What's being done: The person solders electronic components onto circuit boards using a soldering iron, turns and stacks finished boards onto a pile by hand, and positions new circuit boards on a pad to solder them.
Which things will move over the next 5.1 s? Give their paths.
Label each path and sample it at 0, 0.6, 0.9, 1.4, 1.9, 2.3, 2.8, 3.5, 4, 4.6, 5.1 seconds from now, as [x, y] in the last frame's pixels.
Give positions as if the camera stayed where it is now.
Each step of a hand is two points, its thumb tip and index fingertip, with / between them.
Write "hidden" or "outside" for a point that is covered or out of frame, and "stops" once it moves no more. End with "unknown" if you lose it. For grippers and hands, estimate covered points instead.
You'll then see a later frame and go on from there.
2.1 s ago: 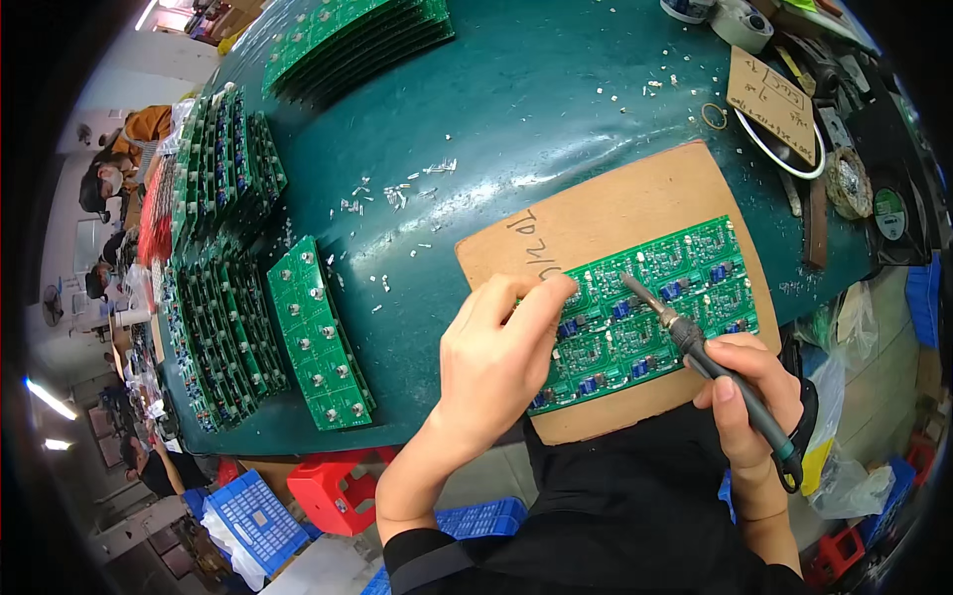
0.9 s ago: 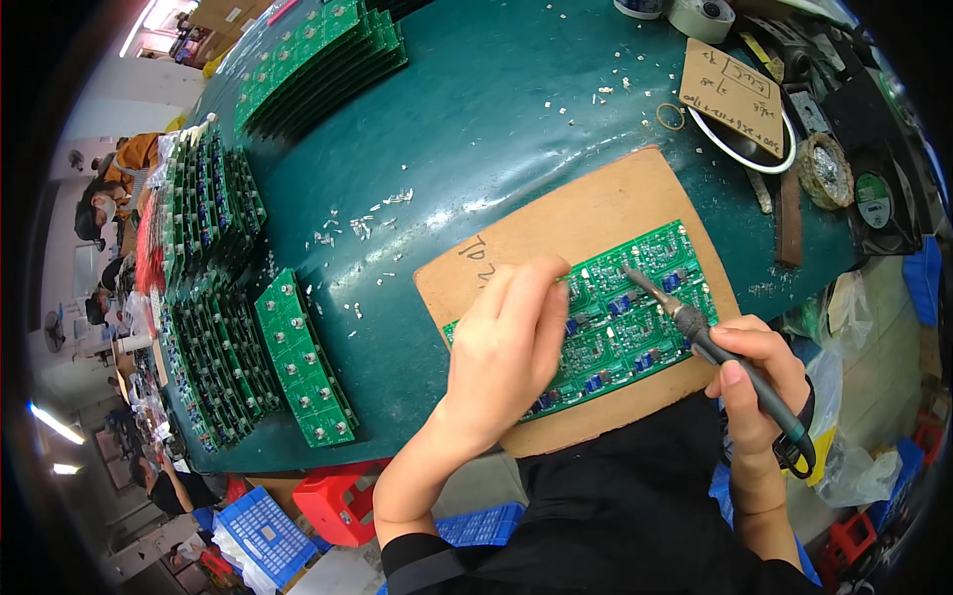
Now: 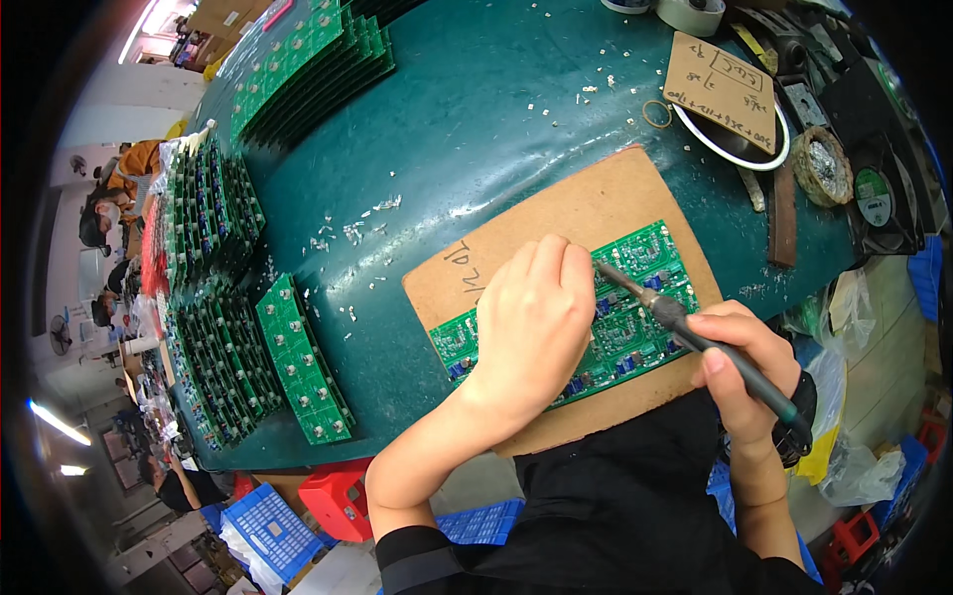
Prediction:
soldering iron: [692, 333] [742, 283] [745, 297] [767, 311] [750, 342] [745, 324] [784, 341] [780, 333] [793, 348] [839, 360] [758, 373]
solder wire: hidden [635, 338] [654, 379] [649, 380] [652, 381] [657, 398] [669, 422] [677, 419] [671, 428] [690, 421] [664, 447]
left hand: [577, 276]/[575, 273] [599, 359]/[605, 334] [626, 388]/[624, 369] [622, 385]/[618, 376] [627, 378]/[622, 378] [637, 398]/[638, 384] [645, 439]/[648, 435] [665, 471]/[680, 452] [655, 436]/[650, 431] [640, 448]/[632, 447] [635, 457]/[637, 444]
right hand: [704, 358]/[695, 322] [662, 377]/[703, 351] [664, 378]/[701, 378] [689, 382]/[727, 384] [660, 425]/[706, 421] [645, 419]/[707, 396] [677, 398]/[726, 417] [675, 411]/[726, 422] [688, 404]/[726, 429] [736, 385]/[764, 423] [689, 449]/[707, 464]

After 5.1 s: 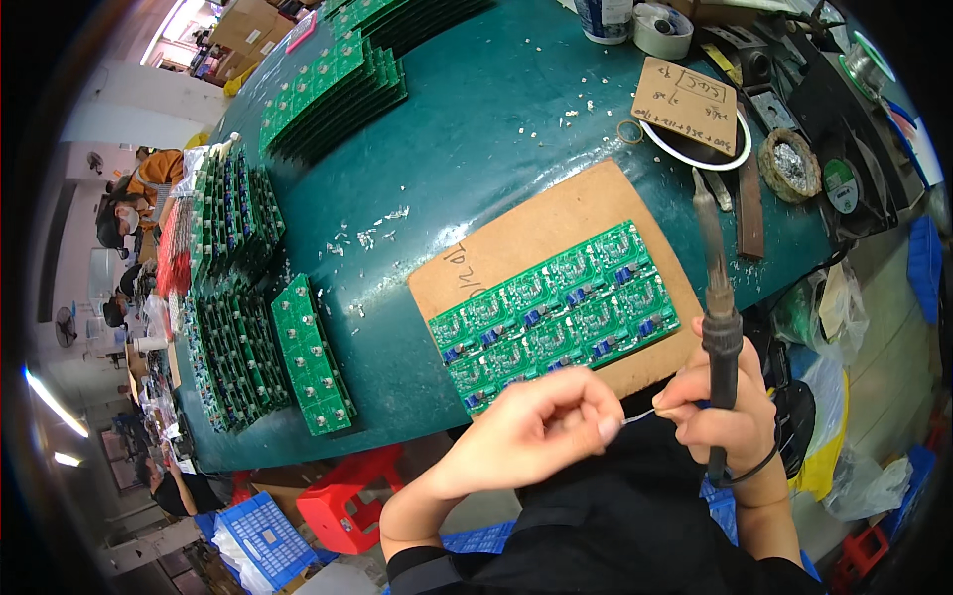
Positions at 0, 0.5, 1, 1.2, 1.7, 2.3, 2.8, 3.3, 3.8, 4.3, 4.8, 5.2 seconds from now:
soldering iron: [722, 342] [717, 295] [694, 299] [689, 297] [686, 296] [738, 251] [742, 297] [536, 436] [517, 434] [523, 428] [573, 424] [560, 418]
solder wire: [637, 416] [621, 322] [602, 246] [603, 248] hidden hidden hidden [465, 364] [466, 360] [474, 357] [499, 354] [502, 342]
left hand: [610, 427]/[613, 416] [578, 270]/[583, 257] [584, 271]/[579, 262] [585, 267]/[580, 258] [589, 264]/[582, 254] [598, 257]/[597, 253] [511, 299]/[512, 284] [451, 380]/[447, 379] [459, 371]/[452, 367] [467, 372]/[459, 367] [489, 359]/[482, 352] [492, 350]/[483, 342]
right hand: [663, 421]/[678, 429] [736, 325]/[731, 287] [707, 314]/[698, 291] [702, 311]/[692, 284] [698, 317]/[685, 287] [754, 279]/[744, 250] [750, 332]/[747, 296] [548, 452]/[530, 427] [526, 450]/[505, 428] [536, 443]/[514, 420] [583, 439]/[573, 416] [570, 435]/[550, 410]

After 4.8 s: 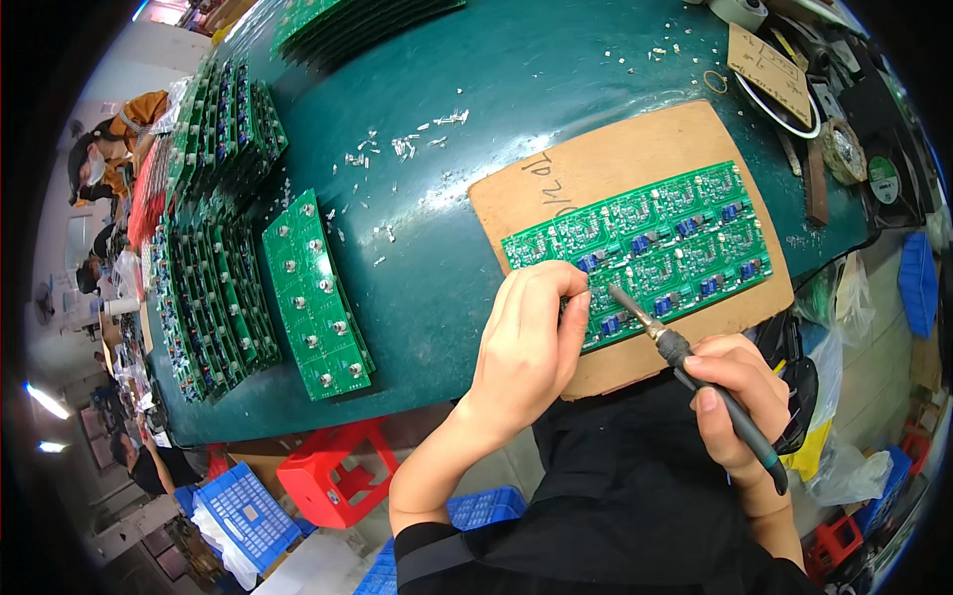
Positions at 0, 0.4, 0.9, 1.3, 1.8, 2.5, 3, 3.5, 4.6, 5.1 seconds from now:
soldering iron: [691, 370] [677, 363] [687, 356] [741, 353] [728, 342] [764, 330] [768, 320] [775, 317] [813, 296] [869, 232]
solder wire: [594, 286] [593, 272] [601, 278] [609, 287] [643, 255] hidden hidden hidden hidden hidden
left hand: [577, 293]/[575, 282] [575, 283]/[575, 270] [580, 289]/[583, 279] [578, 295]/[582, 284] [621, 269]/[629, 258] [621, 276]/[632, 269] [669, 253]/[677, 240] [672, 250]/[682, 242] [714, 236]/[724, 231] [718, 245]/[729, 235]
right hand: [700, 388]/[694, 360] [682, 385]/[673, 352] [694, 379]/[686, 346] [751, 376]/[748, 346] [734, 361]/[729, 329] [773, 353]/[768, 326] [775, 339]/[768, 312] [782, 339]/[773, 311] [818, 318]/[810, 292] [859, 241]/[859, 217]

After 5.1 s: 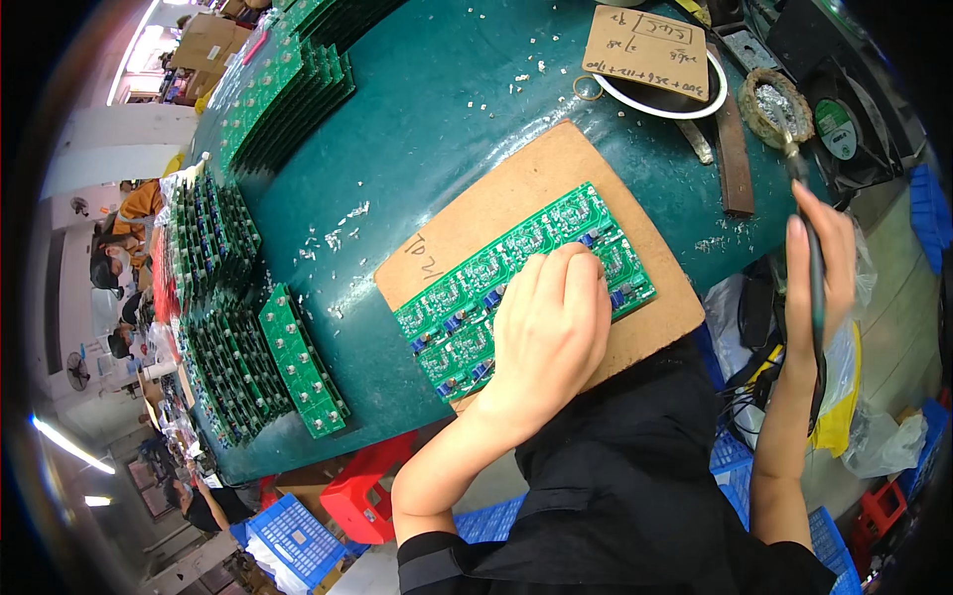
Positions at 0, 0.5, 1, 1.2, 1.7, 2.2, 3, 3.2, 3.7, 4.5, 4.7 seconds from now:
soldering iron: [806, 208] [678, 239] [655, 296] [653, 302] [565, 355] [543, 340] [671, 241] [668, 243] [796, 209] [762, 73] [762, 73]
solder wire: hidden hidden hidden hidden hidden hidden [333, 446] [336, 443] [320, 389] [298, 251] [364, 271]
green circuit board panel: [506, 275] [506, 293] [500, 322] [495, 316] [438, 369] [451, 356] [281, 361] [301, 364] [270, 372] stops
left hand: [589, 279]/[591, 269] [400, 327]/[387, 316] [396, 314]/[383, 301] [400, 310]/[387, 294] [371, 331]/[355, 323] [401, 354]/[385, 342] [263, 383]/[268, 383] [283, 376]/[294, 377] [263, 439]/[280, 427] [162, 218]/[185, 200] [237, 211]/[248, 189]
right hand: [793, 223]/[789, 192] [636, 292]/[652, 270] [605, 363]/[625, 337] [593, 363]/[612, 341] [532, 397]/[536, 392] [527, 387]/[516, 385] [654, 274]/[634, 262] [653, 279]/[634, 267] [791, 207]/[808, 213] [792, 164]/[769, 124] [494, 49]/[466, 53]

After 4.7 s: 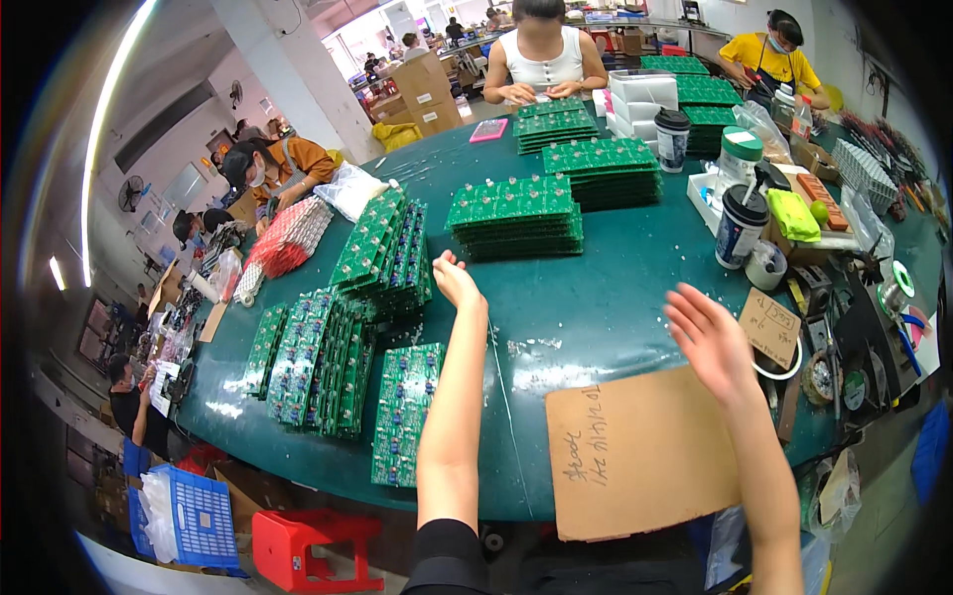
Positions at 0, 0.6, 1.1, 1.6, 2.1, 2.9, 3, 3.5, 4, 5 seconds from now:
solder wire: [500, 379] [508, 366] [500, 365] [501, 402] [517, 404] [533, 388] [535, 386] [546, 375] [505, 397] hidden
green circuit board panel: [511, 199] [529, 201] [541, 231] [539, 253] [560, 261] [663, 282] [666, 282] [657, 276] stops
stack of green circuit boards: [515, 223] [531, 221] [542, 255] [547, 281] [562, 292] [661, 303] stops
left hand: [443, 254]/[457, 246] [456, 236]/[470, 240] [459, 242]/[477, 244] [452, 248]/[468, 243] [522, 263]/[540, 261] [644, 247]/[649, 271] [635, 234]/[647, 259] [560, 265]/[559, 268] [505, 292]/[506, 301] [581, 288]/[572, 301]
right hand: [716, 300]/[695, 288] [603, 200]/[597, 211] [626, 248]/[617, 264] [622, 254]/[613, 272] [611, 252]/[592, 286] [656, 318]/[645, 322] [657, 325]/[648, 328] [726, 452]/[729, 425] [724, 462]/[723, 444] [704, 546]/[716, 474]

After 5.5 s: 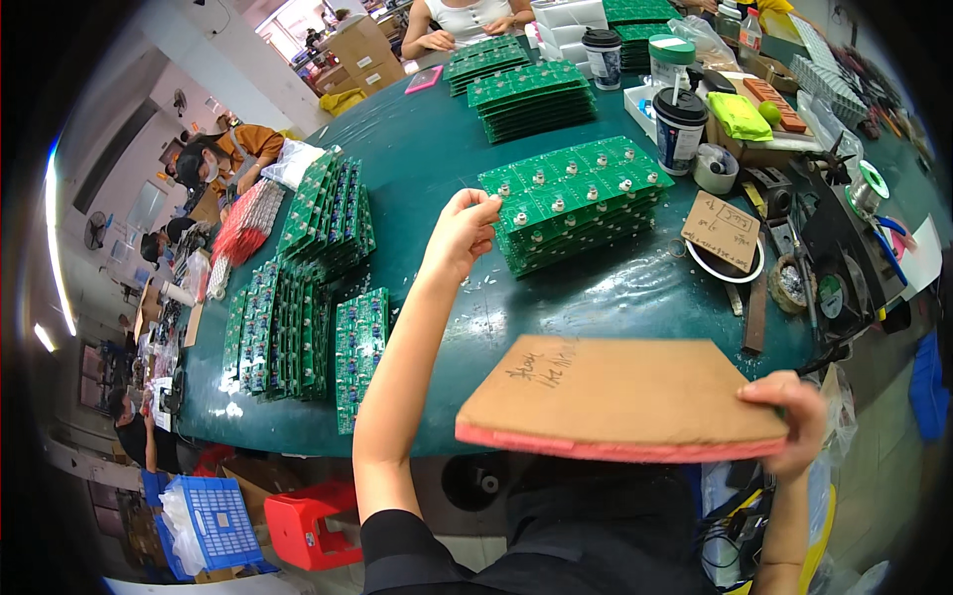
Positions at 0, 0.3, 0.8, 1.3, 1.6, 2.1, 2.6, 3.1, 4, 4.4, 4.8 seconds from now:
soldering iron: [801, 263] [801, 263] [801, 263] [801, 263] [801, 263] [801, 263] [808, 284] [619, 376] [545, 393] [571, 385] [592, 382]
green circuit board panel: [573, 180] [565, 178] [579, 228] [593, 290] [601, 332] [606, 377] stops
cardboard pad with red foam backing: [621, 396] [639, 378] [602, 340] [591, 382] [611, 367] [608, 387] stops
left hand: [501, 198]/[488, 202] [483, 200]/[471, 206] [483, 375]/[479, 346] [466, 411]/[479, 380] [491, 404]/[481, 363] [499, 405]/[528, 397] [388, 391]/[425, 378] [500, 371]/[501, 369] [514, 375]/[512, 370] [514, 375]/[513, 366] [540, 368]/[541, 362]
right hand: [732, 423]/[751, 384] [756, 401]/[760, 353] [729, 285]/[710, 261] [706, 327]/[695, 306] [727, 354]/[714, 310] [703, 379]/[681, 365] [826, 321]/[817, 301] [647, 441]/[669, 411] [573, 450]/[585, 422] [603, 441]/[618, 415] [621, 432]/[639, 415]

